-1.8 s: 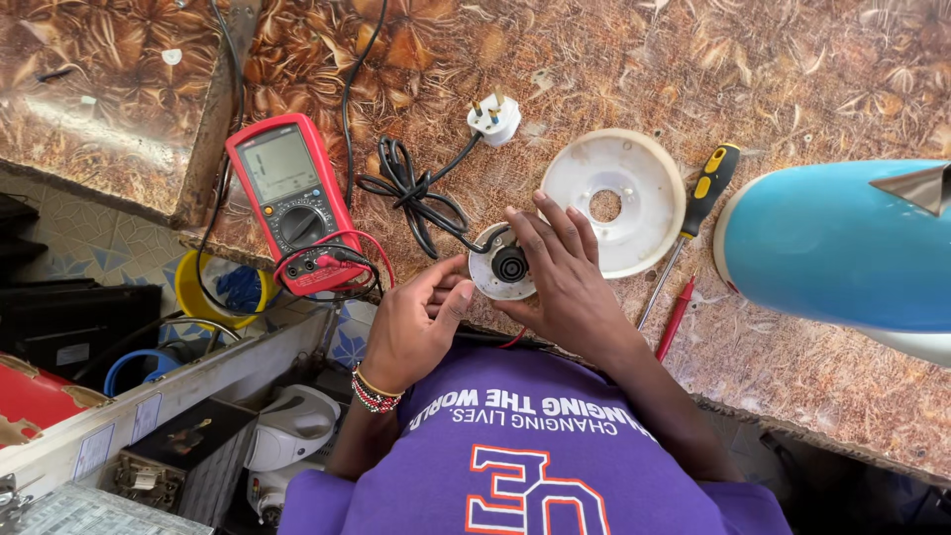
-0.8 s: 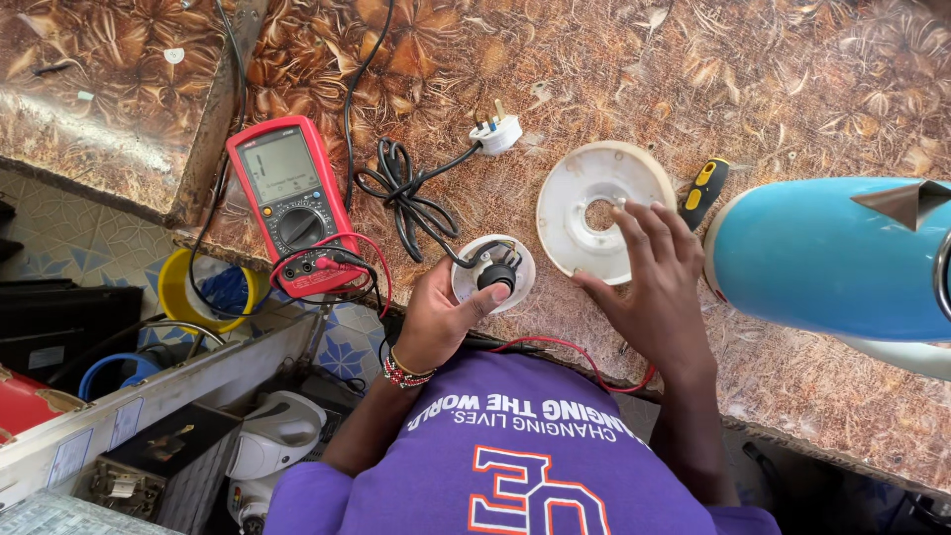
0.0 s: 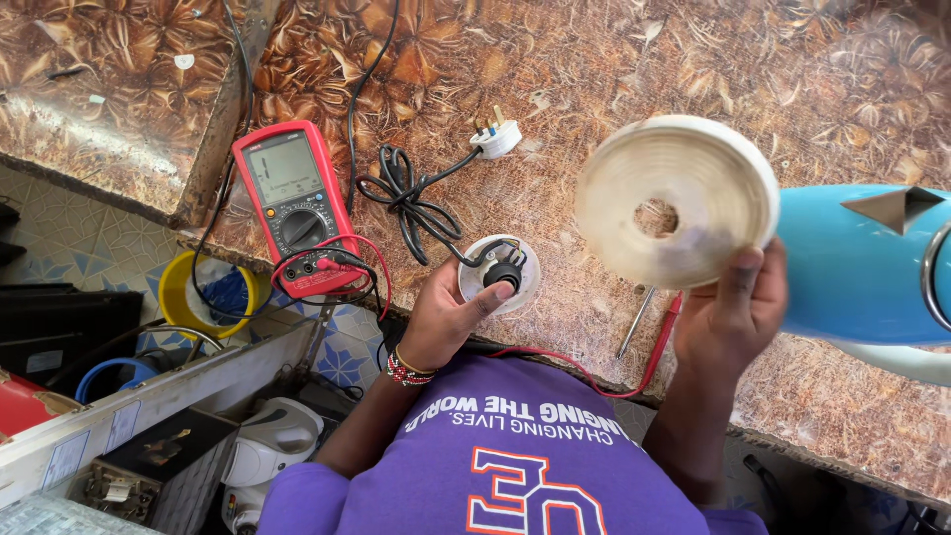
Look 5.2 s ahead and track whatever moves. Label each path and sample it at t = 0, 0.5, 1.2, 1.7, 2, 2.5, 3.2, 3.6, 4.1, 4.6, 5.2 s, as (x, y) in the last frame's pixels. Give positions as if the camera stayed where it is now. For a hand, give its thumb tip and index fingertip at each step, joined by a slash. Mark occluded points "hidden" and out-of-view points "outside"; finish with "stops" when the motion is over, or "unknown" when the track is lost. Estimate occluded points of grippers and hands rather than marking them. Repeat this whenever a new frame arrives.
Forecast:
large white plastic kettle base disc: (676, 202) (579, 254) (632, 234) (512, 286) (514, 277) stops
small round white connector hub with black cord and plug: (498, 273) (486, 277) (501, 280) (517, 292) (518, 284) (520, 280) (525, 286) stops
left hand: (510, 297)/(508, 261) (458, 266)/(489, 251) (440, 260)/(493, 246) (429, 260)/(494, 239) (408, 255)/(501, 243) (407, 261)/(503, 243) (403, 265)/(501, 244) (407, 264)/(504, 244) (409, 268)/(503, 246) (407, 268)/(501, 247) (431, 280)/(501, 253)
right hand: (754, 263)/(747, 231) (673, 242)/(646, 223) (711, 232)/(684, 220) (578, 235)/(552, 218) (575, 222)/(552, 207) (600, 263)/(582, 245) (595, 262)/(591, 237) (593, 255)/(590, 230) (595, 259)/(593, 233) (597, 262)/(597, 236) (505, 340)/(531, 257)

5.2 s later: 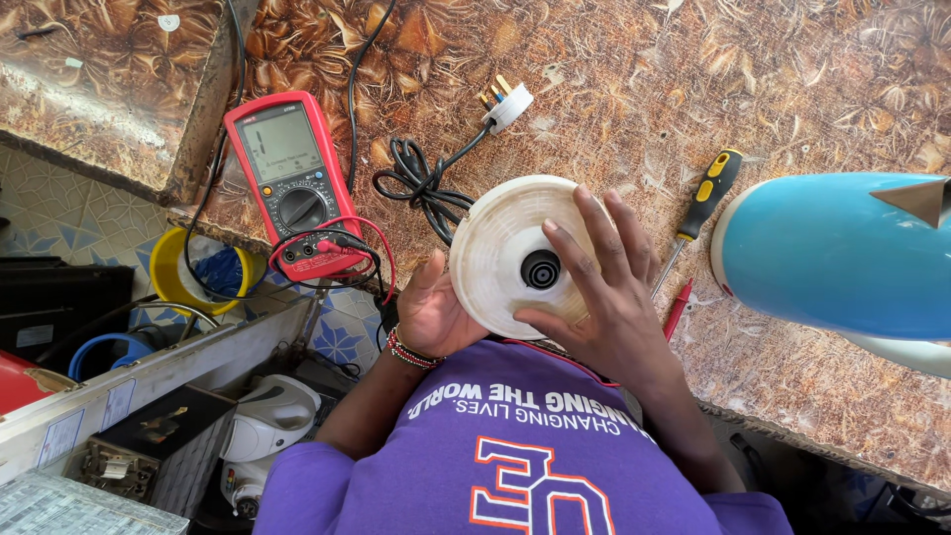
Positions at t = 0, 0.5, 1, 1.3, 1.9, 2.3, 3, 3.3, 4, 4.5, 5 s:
left hand: (439, 261)/(512, 234) (448, 266)/(514, 241) (442, 263)/(514, 240) (434, 258)/(523, 247) (428, 253)/(525, 243) (428, 253)/(526, 242) (422, 255)/(514, 236) (418, 252)/(517, 235) (414, 256)/(514, 238) (418, 255)/(519, 235) (505, 301)/(524, 260)
right hand: (516, 324)/(546, 239) (515, 321)/(556, 236) (509, 316)/(576, 207) (511, 310)/(580, 211) (517, 314)/(575, 215) (518, 315)/(580, 218) (596, 289)/(614, 231) (601, 285)/(613, 223) (604, 284)/(614, 223) (606, 278)/(616, 221) (599, 276)/(616, 221)

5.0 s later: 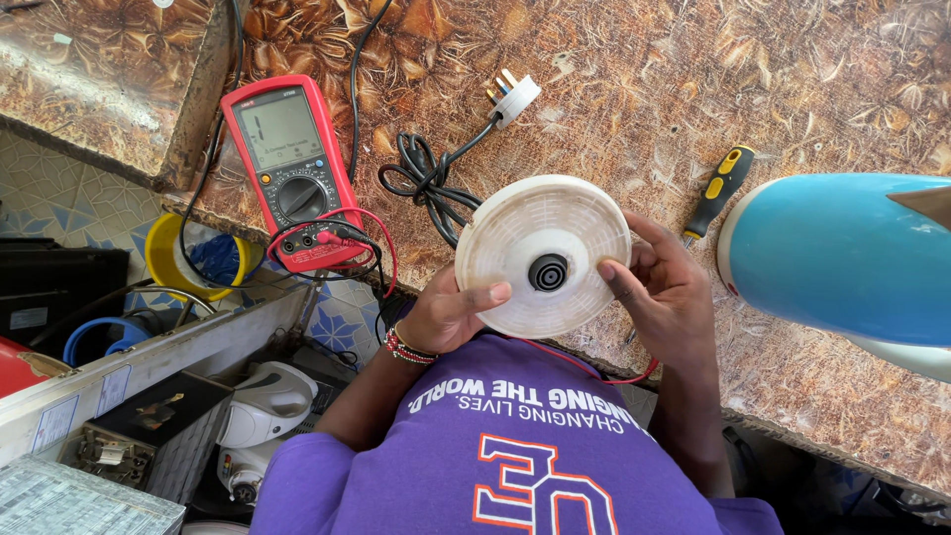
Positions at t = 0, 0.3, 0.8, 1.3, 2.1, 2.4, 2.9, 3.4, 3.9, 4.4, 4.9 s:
left hand: (508, 299)/(529, 257) (511, 274)/(520, 252) (511, 255)/(517, 257) (531, 275)/(528, 267) (505, 247)/(519, 274) (492, 249)/(503, 281) (515, 252)/(497, 290) (506, 252)/(499, 282) (502, 248)/(503, 262) (531, 259)/(527, 248) (528, 262)/(522, 253)
right hand: (605, 276)/(625, 220) (612, 282)/(641, 229) (609, 283)/(635, 231) (628, 264)/(639, 209) (545, 286)/(570, 247) (543, 287)/(568, 252) (539, 296)/(563, 258) (538, 296)/(564, 260) (610, 266)/(602, 265) (608, 263)/(604, 262) (601, 262)/(586, 267)

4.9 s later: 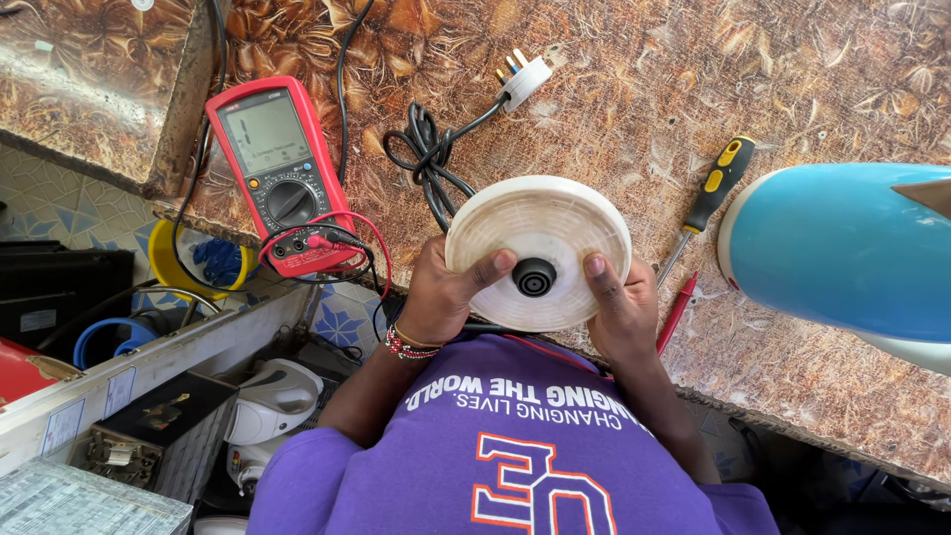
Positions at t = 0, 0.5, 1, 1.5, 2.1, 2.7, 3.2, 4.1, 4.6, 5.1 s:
large white plastic kettle base disc: (538, 253) (540, 252) (540, 264) (538, 266) (514, 234) (507, 228) (504, 224) stops
small round white connector hub with black cord and plug: (533, 276) (540, 271) (548, 256) (539, 261) (517, 232) (508, 231) (507, 224) stops
black and yellow screwdriver: (695, 221) (695, 221) (695, 221) (695, 221) (695, 221) (677, 218) (724, 201) (611, 316) (601, 304) (597, 285)
left hand: (517, 264)/(511, 255) (528, 263)/(522, 255) (514, 314)/(525, 269) (470, 272)/(498, 252) (503, 254)/(493, 214) (490, 252)/(478, 199) (496, 250)/(480, 201) stops
right hand: (593, 261)/(578, 267) (572, 262)/(568, 255) (557, 301)/(565, 278) (544, 315)/(536, 296) (548, 311)/(542, 268) (653, 266)/(683, 234) (708, 253)/(668, 285) (542, 287)/(524, 263) (525, 260)/(530, 265) (513, 263)/(520, 249)

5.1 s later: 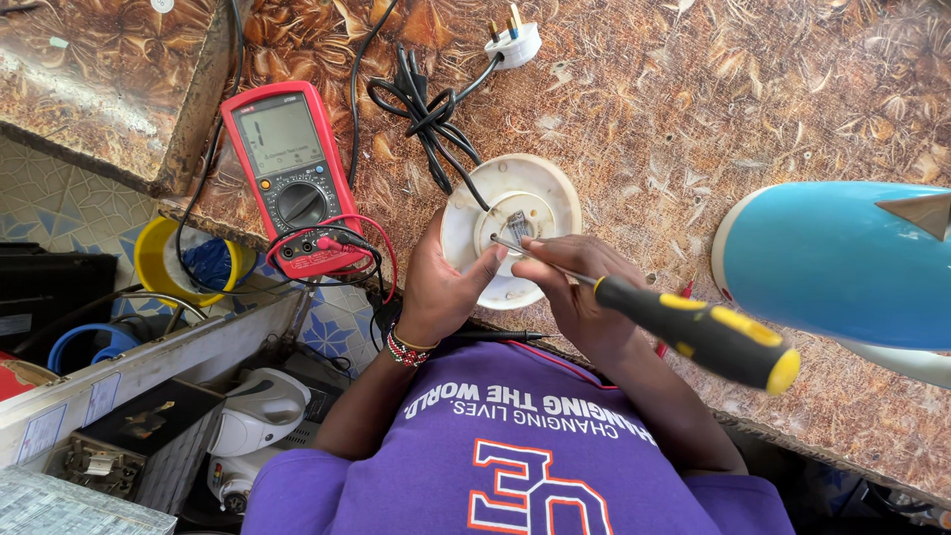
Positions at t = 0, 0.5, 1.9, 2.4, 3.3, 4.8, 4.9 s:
black and yellow screwdriver: (612, 293) (603, 301) (603, 298) (600, 306) (749, 247) (600, 191) (600, 191)
right hand: (528, 270)/(534, 258) (516, 264)/(530, 257) (524, 265)/(504, 258) (520, 271)/(506, 264) (670, 252)/(623, 265) (503, 305)/(551, 218) (504, 305)/(549, 217)

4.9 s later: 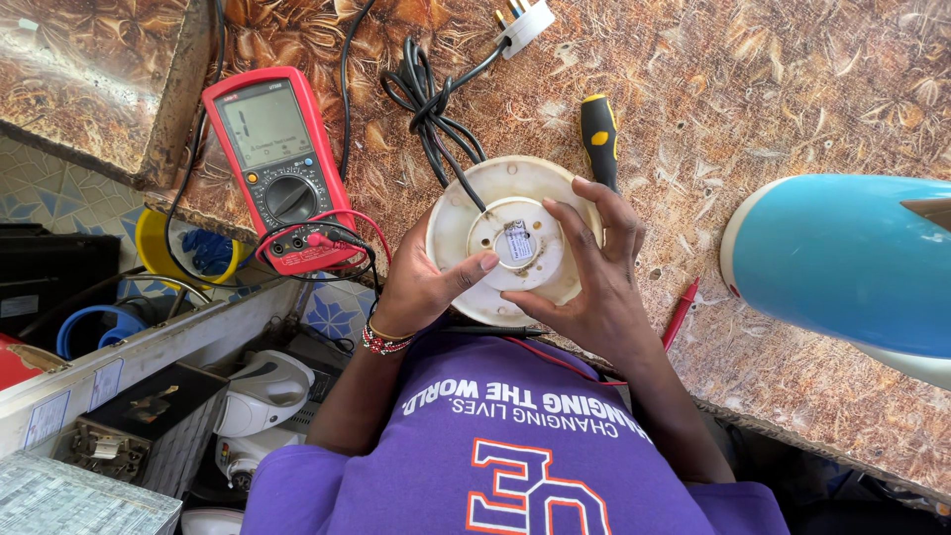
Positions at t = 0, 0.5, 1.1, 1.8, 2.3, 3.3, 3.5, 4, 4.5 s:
large white plastic kettle base disc: (514, 241) (513, 244) (513, 240) (515, 236) (515, 237) (544, 234) (549, 232) (554, 235) (558, 229)
small round white connector hub with black cord and plug: (513, 241) (513, 246) (512, 245) (515, 241) (520, 239) (550, 223) (552, 221) (557, 225) (564, 216)
left hand: (500, 264)/(486, 207) (497, 260)/(492, 203) (494, 263)/(481, 209) (505, 264)/(487, 211) (487, 259)/(497, 213) (512, 288)/(530, 221) (531, 266)/(522, 205) (539, 263)/(511, 191) (546, 305)/(553, 219)
right hand: (499, 305)/(548, 214) (505, 301)/(540, 215) (506, 297)/(542, 215) (500, 303)/(537, 212) (495, 291)/(505, 247) (562, 276)/(551, 227) (563, 270)/(555, 223) (565, 272)/(556, 229) (575, 264)/(567, 222)

